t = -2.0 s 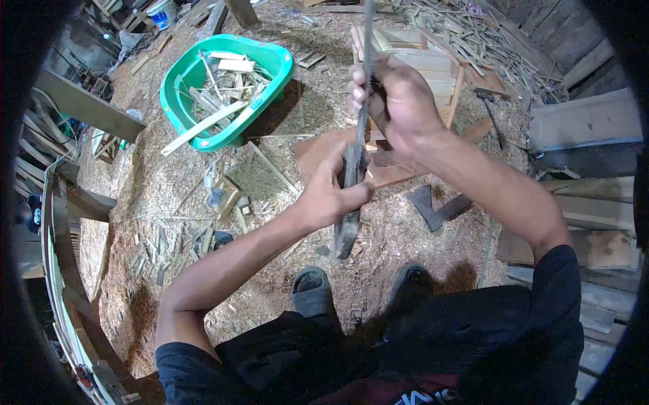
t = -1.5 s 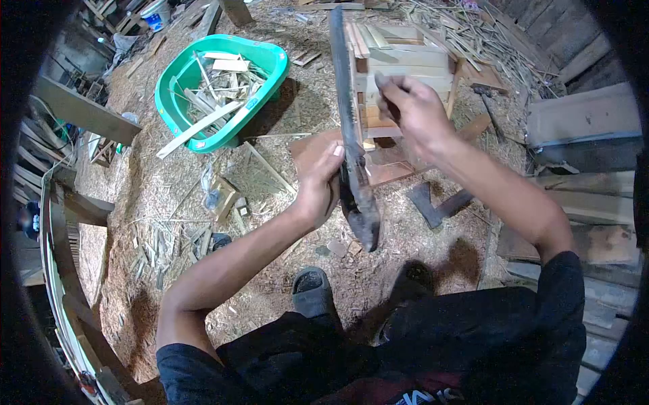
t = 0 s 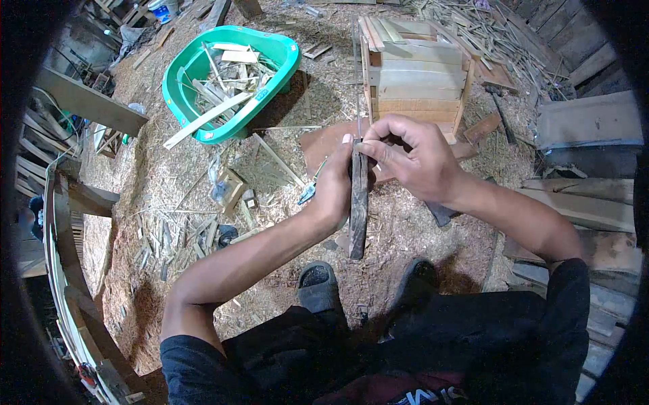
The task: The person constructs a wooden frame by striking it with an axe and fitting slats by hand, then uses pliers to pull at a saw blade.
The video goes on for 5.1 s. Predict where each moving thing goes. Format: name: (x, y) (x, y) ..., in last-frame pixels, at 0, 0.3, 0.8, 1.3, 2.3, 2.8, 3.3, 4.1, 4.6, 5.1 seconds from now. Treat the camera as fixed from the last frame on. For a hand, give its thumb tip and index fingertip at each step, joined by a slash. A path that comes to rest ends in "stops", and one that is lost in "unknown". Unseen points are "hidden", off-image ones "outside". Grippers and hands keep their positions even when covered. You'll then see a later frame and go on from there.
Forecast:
hand saw with dark handle: (359, 144) (356, 142) (351, 141) (356, 140) (346, 125) (342, 125) (349, 140) (354, 153) stops
left hand: (342, 135)/(368, 158) (344, 134)/(366, 155) (344, 133)/(363, 152) (348, 130)/(370, 145) (337, 122)/(362, 125) (331, 127)/(354, 125) (343, 149)/(346, 150) (354, 149)/(350, 150) stops
right hand: (367, 147)/(369, 144) (363, 143)/(362, 145) (364, 142)/(358, 141) (365, 138)/(361, 139) (362, 133)/(358, 128) (364, 130)/(361, 118) (369, 163)/(379, 164) (361, 170)/(376, 168) (399, 162)/(406, 167) (360, 209)/(365, 206)

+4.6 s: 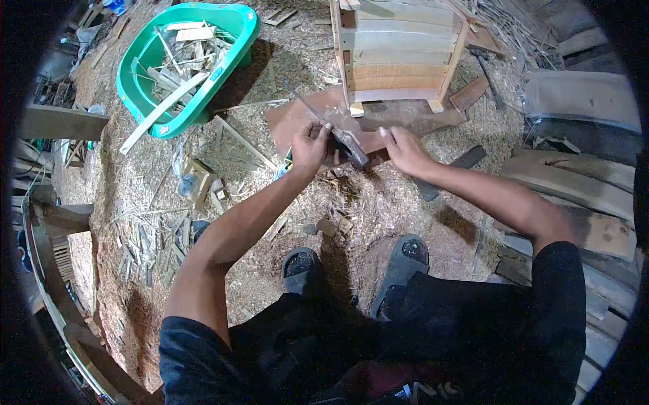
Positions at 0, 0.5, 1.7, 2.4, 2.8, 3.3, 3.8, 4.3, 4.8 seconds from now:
hand saw with dark handle: (334, 131) (333, 129) (328, 127) (333, 130) (325, 137) (324, 149) (301, 141) (290, 143) (293, 147)
green and yellow pliers: (286, 163) hidden (301, 179) (395, 145) (392, 138) (376, 113) (336, 102) (332, 120) (324, 131)
left hand: (329, 126)/(328, 127) (329, 126)/(326, 127) (334, 124)/(330, 125) (330, 130)/(331, 120) (319, 135)/(318, 129) (317, 153)/(314, 148) (299, 142)/(298, 117) (286, 137)/(280, 132) (296, 139)/(290, 147)
right hand: (380, 136)/(389, 139) (340, 197)/(345, 192) (326, 183)/(326, 175) (399, 165)/(386, 162) (395, 144)/(385, 163) (371, 129)/(381, 135) (339, 115)/(339, 106) (324, 145)/(333, 140) (315, 153)/(321, 146)

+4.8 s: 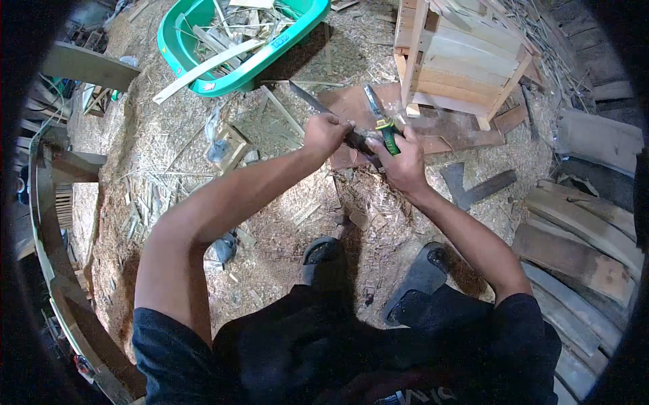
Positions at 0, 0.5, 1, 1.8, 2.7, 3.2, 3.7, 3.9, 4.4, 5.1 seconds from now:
hand saw with dark handle: (349, 133) (345, 134) (349, 130) (346, 130) (337, 126) stops
green and yellow pliers: (384, 124) (371, 134) (380, 128) (379, 130) (381, 127) (382, 126) (383, 126) (383, 126) (383, 125) (354, 109)
left hand: (350, 125)/(342, 132) (341, 106)/(333, 102) (345, 103)/(338, 98) (341, 107)/(330, 99) (327, 127)/(327, 123) (338, 124)/(340, 123) (338, 124)/(340, 122) (340, 125)/(341, 123) stops
right hand: (375, 143)/(381, 137) (363, 155)/(371, 153) (370, 147)/(376, 149) (367, 150)/(374, 152) (371, 148)/(376, 153) (372, 146)/(376, 149) (373, 145)/(375, 147) (372, 145)/(376, 149) (372, 144)/(378, 150) (367, 120)/(366, 99)

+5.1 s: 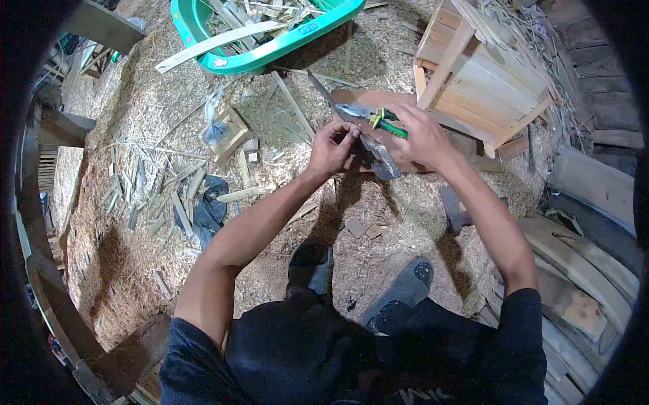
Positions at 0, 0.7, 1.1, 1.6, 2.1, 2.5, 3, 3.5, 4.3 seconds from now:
hand saw with dark handle: (354, 128) (358, 133) (360, 135) (365, 141) (364, 139) (359, 133) (352, 134) (360, 142) (361, 140)
green and yellow pliers: (376, 117) (366, 118) (370, 125) (405, 125) (394, 150) (390, 142) (374, 142) (374, 141) (385, 131)
left hand: (356, 131)/(355, 131) (356, 132)/(354, 132) (358, 134)/(356, 134) (369, 146)/(365, 145) (368, 147)/(366, 143) (363, 142)/(361, 139) (356, 146)/(352, 136) (363, 147)/(356, 135) (369, 163)/(358, 128)
right hand: (388, 132)/(390, 109) (386, 130)/(378, 106) (393, 133)/(385, 115) (392, 153)/(405, 138) (388, 172)/(398, 153) (382, 164)/(393, 147) (367, 167)/(383, 154) (358, 175)/(374, 156) (390, 154)/(394, 141)

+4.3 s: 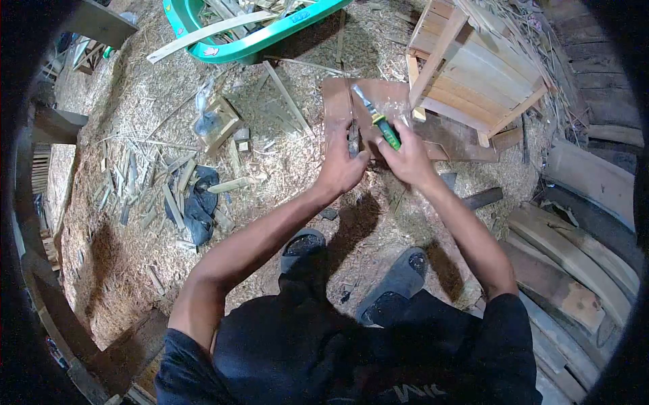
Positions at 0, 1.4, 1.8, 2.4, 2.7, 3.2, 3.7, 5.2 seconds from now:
hand saw with dark handle: (353, 127) (357, 123) (361, 122) (366, 117) (369, 122) (360, 123) (351, 120) (333, 83)
green and yellow pliers: (377, 117) (368, 117) (374, 107) (392, 116) (393, 108) (393, 116) (395, 121) (393, 87)
left hand: (361, 149)/(350, 115) (365, 151)/(354, 121) (368, 152)/(358, 121) (336, 137)/(350, 110) (356, 142)/(355, 121) (358, 136)/(347, 116) (353, 134)/(343, 123) (339, 100)/(326, 83)
right hand: (382, 141)/(387, 127) (387, 128)/(382, 107) (394, 124)/(387, 104) (384, 130)/(394, 120) (371, 115)/(383, 120) (378, 128)/(383, 128) (373, 128)/(377, 123) (386, 120)/(386, 104)

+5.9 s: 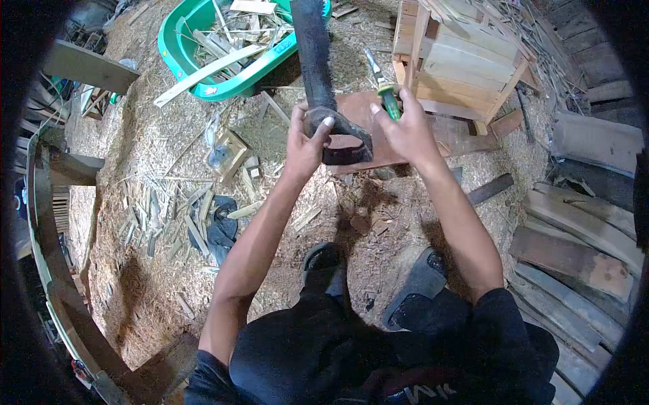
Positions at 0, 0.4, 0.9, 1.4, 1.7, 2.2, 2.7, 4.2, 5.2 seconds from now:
hand saw with dark handle: (321, 104) (321, 105) (313, 104) (309, 105) (307, 104) (306, 101) (304, 103) (341, 119) (345, 120)
green and yellow pliers: (384, 88) (377, 126) (388, 125) (388, 124) (386, 132) (394, 131) (399, 131) (407, 123) (411, 122)
left hand: (331, 120)/(320, 108) (309, 89)/(323, 91) (301, 91)/(314, 95) (299, 69)/(314, 88) (280, 61)/(301, 82) (288, 55)/(303, 69) (287, 69)/(304, 88) (329, 90)/(349, 132) (338, 100)/(352, 133)
right hand: (372, 105)/(386, 93) (360, 142)/(369, 122) (363, 136)/(375, 121) (361, 136)/(371, 123) (358, 139)/(370, 124) (362, 140)/(375, 125) (367, 140)/(380, 125) (389, 122)/(392, 103) (388, 117)/(399, 102)

